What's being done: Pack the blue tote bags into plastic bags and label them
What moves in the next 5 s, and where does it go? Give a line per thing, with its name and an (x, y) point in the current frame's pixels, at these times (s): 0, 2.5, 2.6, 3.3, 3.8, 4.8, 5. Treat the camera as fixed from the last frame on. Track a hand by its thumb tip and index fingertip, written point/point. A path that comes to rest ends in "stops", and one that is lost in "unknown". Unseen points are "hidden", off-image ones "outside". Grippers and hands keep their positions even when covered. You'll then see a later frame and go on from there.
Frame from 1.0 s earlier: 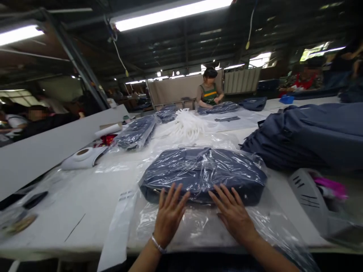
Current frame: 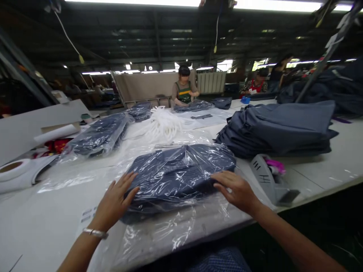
blue tote bag in clear plastic bag: (179, 178) (193, 178) (193, 178) (183, 175) (193, 178) (192, 176) (181, 174)
white foam strip: hidden (153, 171) (193, 182) (236, 257) (208, 237) (169, 210) (181, 193)
right hand: (217, 185)/(210, 176) (188, 248)/(180, 196) (228, 216)/(210, 192) outside/(247, 251) unknown

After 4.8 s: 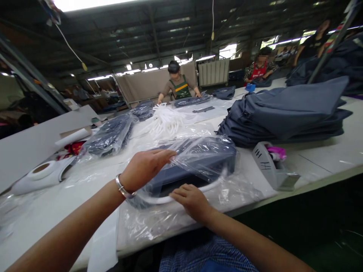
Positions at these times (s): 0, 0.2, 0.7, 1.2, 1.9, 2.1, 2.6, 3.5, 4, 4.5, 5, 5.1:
blue tote bag in clear plastic bag: (184, 164) (180, 165) (175, 165) (173, 167) (172, 168) (171, 168) (173, 170) (177, 166) (175, 167) (181, 169) (177, 163) (176, 165)
white foam strip: (173, 198) (184, 184) hidden hidden hidden hidden hidden (190, 198) (190, 198) (188, 202) (191, 173) (198, 169)
left hand: (171, 159)/(175, 155) (177, 178)/(178, 182) (178, 191)/(179, 196) (180, 200)/(183, 202) (180, 194)/(180, 204) (179, 192)/(179, 201) (182, 206)/(180, 209) (173, 162)/(175, 154) (196, 168)/(198, 163) (198, 161)/(195, 160) (196, 167)/(199, 162) (196, 168)/(200, 161)
right hand: (177, 200)/(170, 195) (171, 189)/(168, 187) unknown

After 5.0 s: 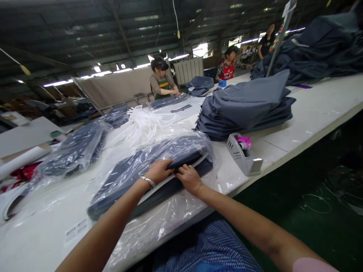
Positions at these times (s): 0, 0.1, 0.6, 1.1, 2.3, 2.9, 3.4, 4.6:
blue tote bag in clear plastic bag: (152, 170) (151, 171) (148, 178) (160, 171) (150, 175) (151, 174) (153, 177) (151, 173)
white foam strip: (173, 175) (180, 170) hidden hidden hidden hidden hidden (157, 184)
left hand: (173, 169)/(176, 164) (174, 171)/(177, 163) (174, 185)/(182, 172) (129, 212)/(140, 194) (126, 225)/(129, 206) (128, 218)/(132, 204) (129, 215)/(130, 200) (148, 181)/(148, 176)
right hand: (177, 176)/(174, 175) (176, 176)/(173, 176) (191, 183)/(179, 181) (208, 170)/(195, 165) (204, 174)/(192, 169) (181, 182)/(175, 182) (203, 214)/(193, 215) (165, 131)/(167, 127)

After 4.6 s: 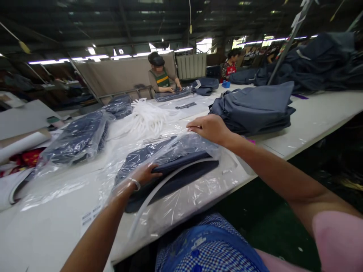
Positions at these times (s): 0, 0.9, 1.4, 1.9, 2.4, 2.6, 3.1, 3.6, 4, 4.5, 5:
white foam strip: (169, 177) (163, 180) (175, 170) (172, 175) (169, 180) (173, 176) (171, 185) (163, 182) (167, 186) (171, 185) hidden
left hand: (161, 173)/(160, 169) (160, 167)/(159, 167) (181, 163)/(188, 153) (186, 170)/(189, 167) (186, 162)/(187, 159) (185, 159)/(187, 159) (175, 175)/(179, 166) (163, 171)/(166, 165) (162, 170)/(162, 164) unknown
right hand: (187, 130)/(187, 126) (204, 153)/(200, 147) (207, 151)/(200, 146) (205, 161)/(198, 158) (211, 153)/(206, 147) (210, 150)/(206, 144) (197, 179)/(191, 177) (181, 178)/(178, 177) (180, 178)/(176, 178) (182, 179)/(179, 180) unknown

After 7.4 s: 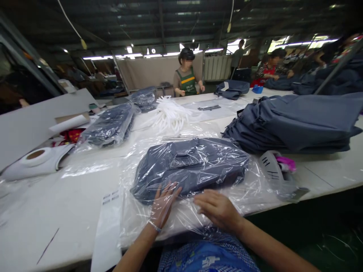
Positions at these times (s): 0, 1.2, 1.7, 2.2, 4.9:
blue tote bag in clear plastic bag: (190, 166) (188, 168) (179, 170) (179, 171) (183, 169)
right hand: (199, 211)/(194, 203) (199, 205)/(193, 184) (203, 197)/(199, 178) (233, 181)/(235, 167) (208, 170)/(210, 174)

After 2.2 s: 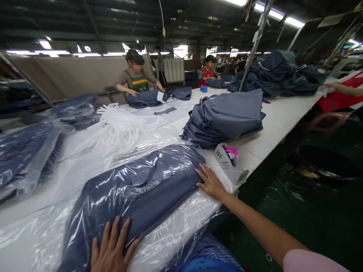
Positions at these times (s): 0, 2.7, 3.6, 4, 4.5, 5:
blue tote bag in clear plastic bag: (135, 200) (141, 194) (155, 184) (157, 183) stops
left hand: (136, 243)/(129, 221) (102, 255)/(112, 235) outside/(82, 270) outside (81, 238)/(75, 255) (59, 246)/(59, 237)
right hand: (198, 185)/(197, 170) (172, 184)/(175, 186) (172, 182)/(177, 186) stops

